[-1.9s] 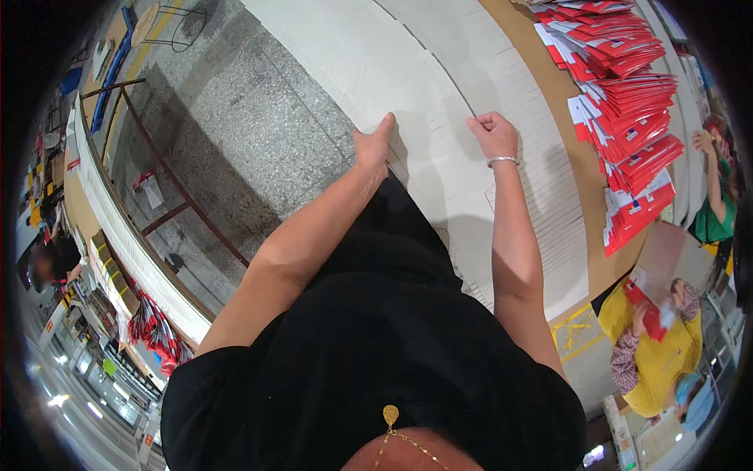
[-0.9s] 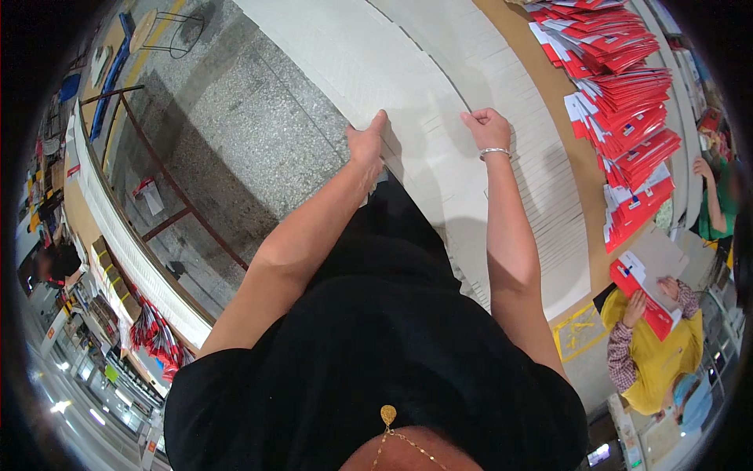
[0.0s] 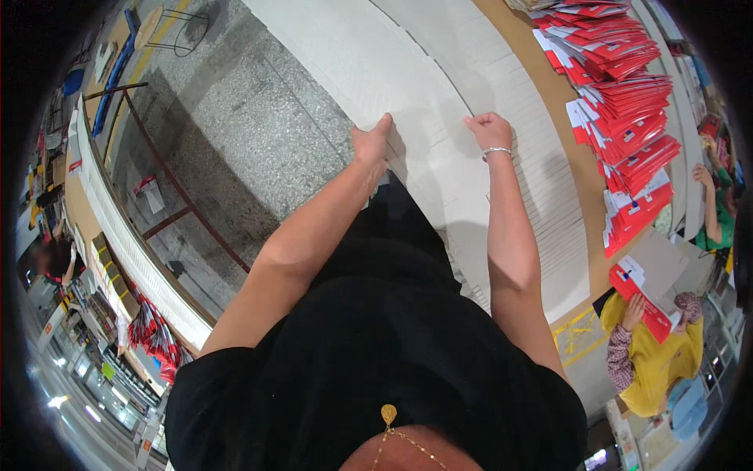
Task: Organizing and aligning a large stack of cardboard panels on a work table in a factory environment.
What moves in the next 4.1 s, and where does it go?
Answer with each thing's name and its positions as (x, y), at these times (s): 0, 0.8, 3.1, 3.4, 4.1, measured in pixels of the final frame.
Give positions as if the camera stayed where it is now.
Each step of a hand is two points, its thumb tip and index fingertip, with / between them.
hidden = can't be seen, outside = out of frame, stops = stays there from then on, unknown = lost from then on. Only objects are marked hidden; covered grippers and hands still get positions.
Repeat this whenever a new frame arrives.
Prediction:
long row of overlapping white cardboard panels: (406, 104) (396, 93) (369, 69) (344, 43) (343, 47)
left hand: (390, 117)/(370, 118) (380, 109)/(361, 109) (338, 75)/(344, 99) (373, 109)/(370, 128) (419, 141)/(432, 158)
right hand: (465, 119)/(475, 124) (459, 108)/(469, 114) (500, 64)/(504, 44) (528, 99)/(531, 90) (549, 136)/(553, 123)

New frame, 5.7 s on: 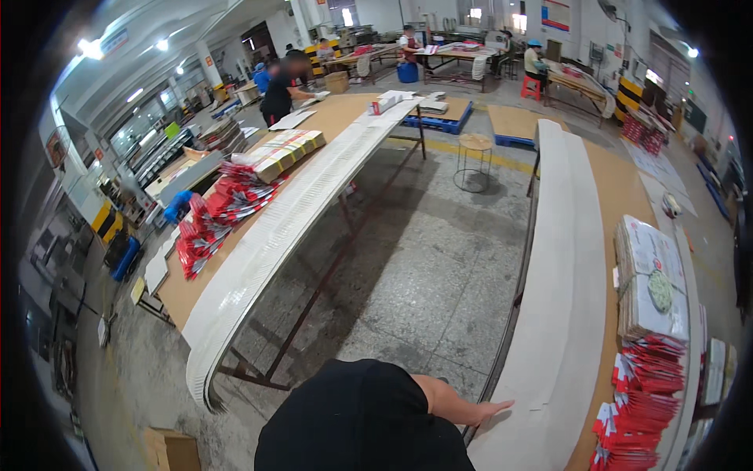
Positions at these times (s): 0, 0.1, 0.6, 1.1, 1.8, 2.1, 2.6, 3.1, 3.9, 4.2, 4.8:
left hand: (514, 402)/(490, 410) (514, 400)/(491, 410) (514, 400)/(493, 407) (435, 422)/(429, 415) (427, 406)/(424, 401) (428, 405)/(424, 401) (427, 409)/(424, 403) (421, 403)/(420, 398) (425, 407)/(424, 400) (427, 409)/(424, 404) (431, 409)/(427, 404)
right hand: outside/(563, 464) outside/(563, 463) (563, 464)/(576, 454) (506, 439)/(527, 429) (491, 436)/(511, 424) (492, 436)/(511, 425) (489, 436)/(509, 425) (482, 437)/(501, 429) (487, 438)/(506, 429) (485, 437)/(505, 426) (491, 437)/(510, 426)

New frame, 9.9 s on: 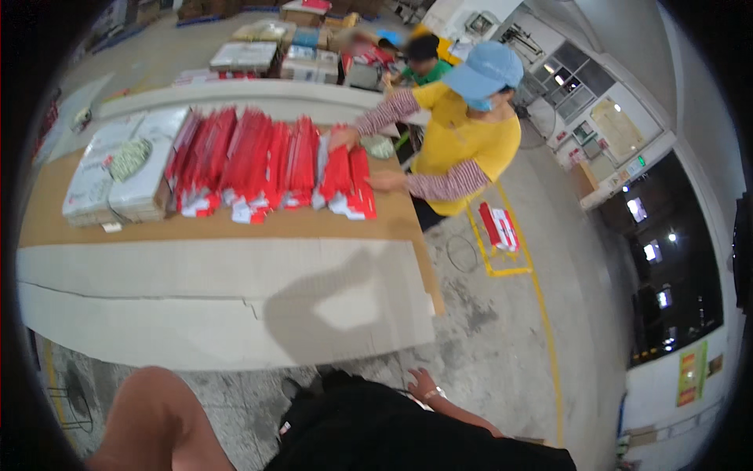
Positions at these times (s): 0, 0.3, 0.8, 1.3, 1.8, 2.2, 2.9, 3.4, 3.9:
right hand: (407, 383)/(406, 367) (394, 391)/(393, 385) (394, 395)/(392, 393) (391, 394)/(392, 393) (392, 392)/(392, 390) (390, 392)/(390, 389) (383, 390)/(384, 387) stops

